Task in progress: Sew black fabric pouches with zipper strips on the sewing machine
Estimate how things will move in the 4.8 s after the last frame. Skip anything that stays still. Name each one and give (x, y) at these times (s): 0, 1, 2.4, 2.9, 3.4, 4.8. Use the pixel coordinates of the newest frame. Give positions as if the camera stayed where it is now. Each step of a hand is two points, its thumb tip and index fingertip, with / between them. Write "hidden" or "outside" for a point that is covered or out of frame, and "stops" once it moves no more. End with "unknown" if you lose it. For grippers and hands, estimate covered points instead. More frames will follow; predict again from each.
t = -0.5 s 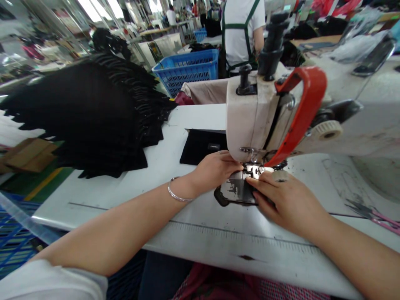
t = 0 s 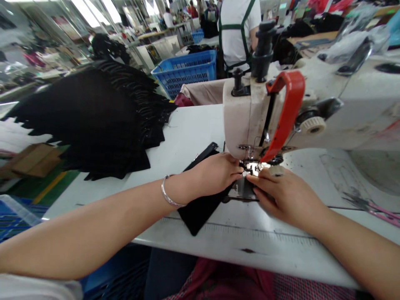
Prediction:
black fabric zipper pouch: (206, 192) (229, 220) hidden (220, 198) (220, 205) (222, 198)
left hand: (242, 175)/(243, 174) (235, 187)/(245, 178) unknown
right hand: (256, 190)/(247, 179) (258, 197)/(245, 187) unknown

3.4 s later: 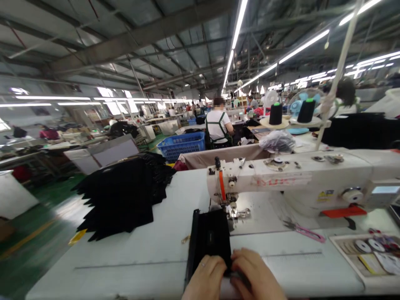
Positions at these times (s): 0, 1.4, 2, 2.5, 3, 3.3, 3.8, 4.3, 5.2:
black fabric zipper pouch: (210, 242) (209, 228) (214, 239) (215, 240) (215, 239) (215, 240) (215, 242) (214, 237) (211, 223)
left hand: (213, 276)/(229, 272) (202, 221)/(204, 218) (225, 275)/(231, 276) (230, 280)/(236, 277) (230, 285)/(237, 278) (230, 286)/(237, 278) (232, 288)/(237, 284) (233, 271)/(235, 264) (221, 258)/(228, 256)
right hand: (240, 275)/(232, 270) (217, 229)/(222, 221) (248, 292)/(241, 290) (244, 294)/(239, 290) (244, 294)/(238, 288) (247, 297)/(240, 289) outside/(241, 292) (244, 292)/(235, 289) (236, 262)/(229, 262)

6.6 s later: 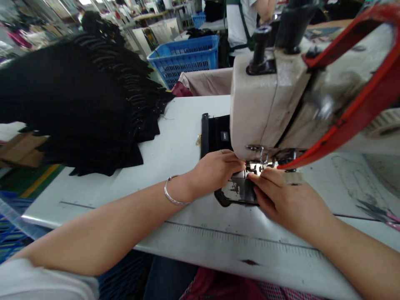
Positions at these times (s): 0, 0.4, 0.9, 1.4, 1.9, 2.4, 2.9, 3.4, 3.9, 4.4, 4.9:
black fabric zipper pouch: (222, 139) (222, 137) (217, 141) (218, 199) (218, 189) (215, 186) (213, 170) (213, 156) (216, 152) (215, 158) (214, 158)
left hand: (240, 166)/(245, 171) (242, 166)/(246, 171) (239, 166)/(245, 169) (238, 189)/(251, 182) (247, 197)/(252, 187) (251, 226)/(257, 205) (248, 197)/(253, 185) (243, 190)/(247, 177) (247, 181)/(248, 175) (245, 183)/(249, 182) (247, 183)/(249, 182)
right hand: (258, 188)/(251, 176) (257, 187)/(251, 176) (257, 190)/(251, 180) (266, 199)/(250, 191) (269, 197)/(253, 188) (268, 200)/(252, 196) (266, 193)/(251, 181) (273, 181)/(271, 176) (259, 183)/(261, 177) (259, 187)/(256, 180) (259, 185)/(261, 185)

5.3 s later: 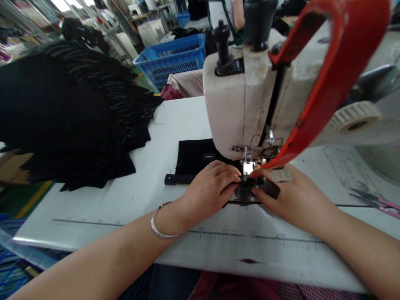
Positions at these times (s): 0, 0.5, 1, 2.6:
left hand: (237, 182)/(241, 182) (241, 186)/(242, 187) (239, 186)/(245, 186) (239, 172)/(242, 174)
right hand: (256, 186)/(252, 178) (259, 181)/(258, 183) (253, 187)/(248, 183) (253, 178)/(247, 174)

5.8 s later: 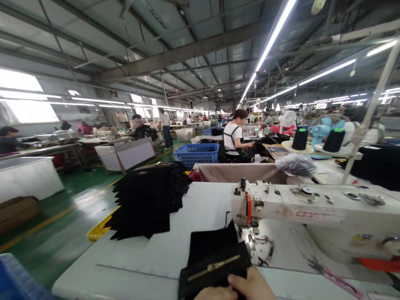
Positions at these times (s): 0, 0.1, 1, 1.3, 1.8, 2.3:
black fabric zipper pouch: (214, 262) (220, 276) outside outside outside outside
right hand: (226, 275)/(218, 271) (225, 296)/(220, 284) (254, 284)/(262, 297) (258, 286)/outside (259, 283)/outside (280, 282)/(280, 278)

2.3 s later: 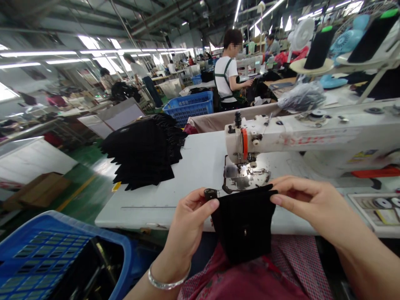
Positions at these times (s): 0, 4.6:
black fabric zipper pouch: (244, 224) (222, 182)
right hand: (272, 200)/(272, 196) (242, 193)/(236, 182)

